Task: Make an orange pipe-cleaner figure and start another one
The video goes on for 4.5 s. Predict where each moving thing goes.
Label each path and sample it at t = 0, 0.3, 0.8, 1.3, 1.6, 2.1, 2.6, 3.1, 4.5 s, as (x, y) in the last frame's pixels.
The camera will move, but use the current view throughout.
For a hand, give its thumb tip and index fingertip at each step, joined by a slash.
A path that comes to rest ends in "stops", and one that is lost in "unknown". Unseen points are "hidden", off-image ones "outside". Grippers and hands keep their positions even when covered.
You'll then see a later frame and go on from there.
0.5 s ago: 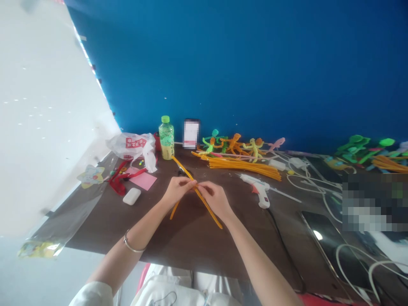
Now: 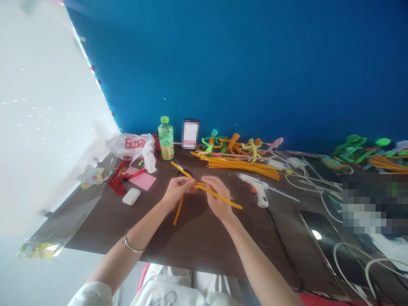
orange pipe-cleaner figure in progress: (196, 185) (196, 182) (197, 184) (199, 186) (205, 188) (202, 184) stops
left hand: (195, 181)/(195, 183) (193, 180)/(194, 180) (192, 187)/(197, 177) (195, 188)/(199, 186) (200, 188)/(203, 198) (191, 183)/(193, 179) (192, 186)/(198, 176) (191, 188)/(195, 186) (196, 184)/(198, 182)
right hand: (209, 185)/(202, 183) (206, 187)/(200, 182) (203, 188)/(198, 188) (205, 193)/(198, 184) (209, 192)/(203, 184) (216, 177)/(208, 182) (200, 187)/(197, 189) (203, 186)/(200, 185) (203, 183)/(204, 183)

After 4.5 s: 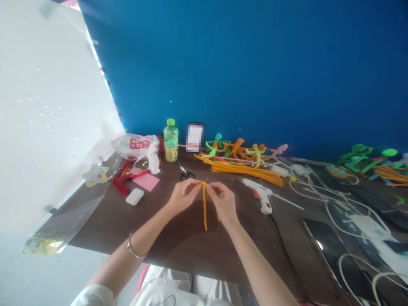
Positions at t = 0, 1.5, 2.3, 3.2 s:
left hand: (200, 187)/(202, 185) (205, 197)/(209, 184) (202, 197)/(208, 183) (205, 191)/(204, 183)

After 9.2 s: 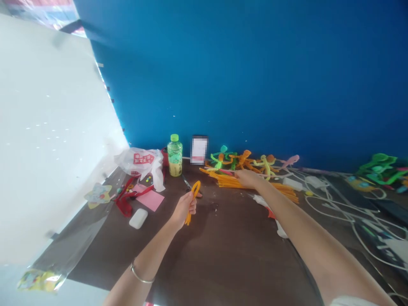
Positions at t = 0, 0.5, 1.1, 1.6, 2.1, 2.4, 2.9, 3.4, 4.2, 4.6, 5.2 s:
orange pipe-cleaner figure in progress: (193, 196) (197, 198) (194, 196) (190, 194) (202, 201) stops
straight orange pipe cleaners: hidden hidden (283, 153) (235, 193) (207, 228) stops
left hand: (194, 191)/(199, 196) (198, 198)/(199, 204) (195, 197)/(196, 199) (192, 194)/(195, 193) (201, 201)/(203, 205) (202, 203)/(203, 206) (203, 203)/(205, 204) (201, 201)/(204, 201) (202, 205)/(202, 197) (202, 206)/(205, 203) (203, 205)/(202, 201)

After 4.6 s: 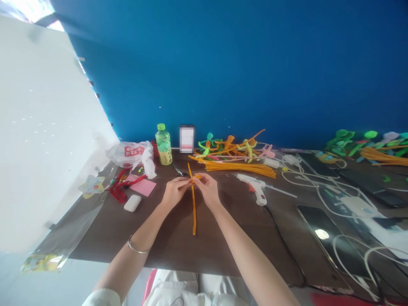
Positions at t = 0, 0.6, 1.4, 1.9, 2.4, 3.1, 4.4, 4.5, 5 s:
left hand: (190, 185)/(193, 182) (190, 183)/(191, 181) (188, 181)/(188, 178) (188, 184)/(192, 181) (187, 187)/(193, 181) (188, 188)/(194, 185) (191, 184)/(193, 182) (191, 183)/(192, 189) (190, 183)/(190, 192)

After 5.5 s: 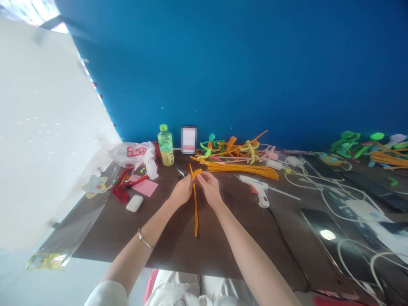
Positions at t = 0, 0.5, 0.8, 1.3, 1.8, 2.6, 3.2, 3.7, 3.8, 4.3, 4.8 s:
right hand: (198, 176)/(198, 174) (199, 173)/(199, 171) (203, 171)/(203, 170) (203, 171)/(203, 174) (204, 171)/(203, 175) (205, 170)/(204, 175) (205, 171)/(202, 175) (205, 172)/(203, 176) (207, 171)/(205, 175) (206, 170)/(204, 177) (209, 169)/(207, 174)

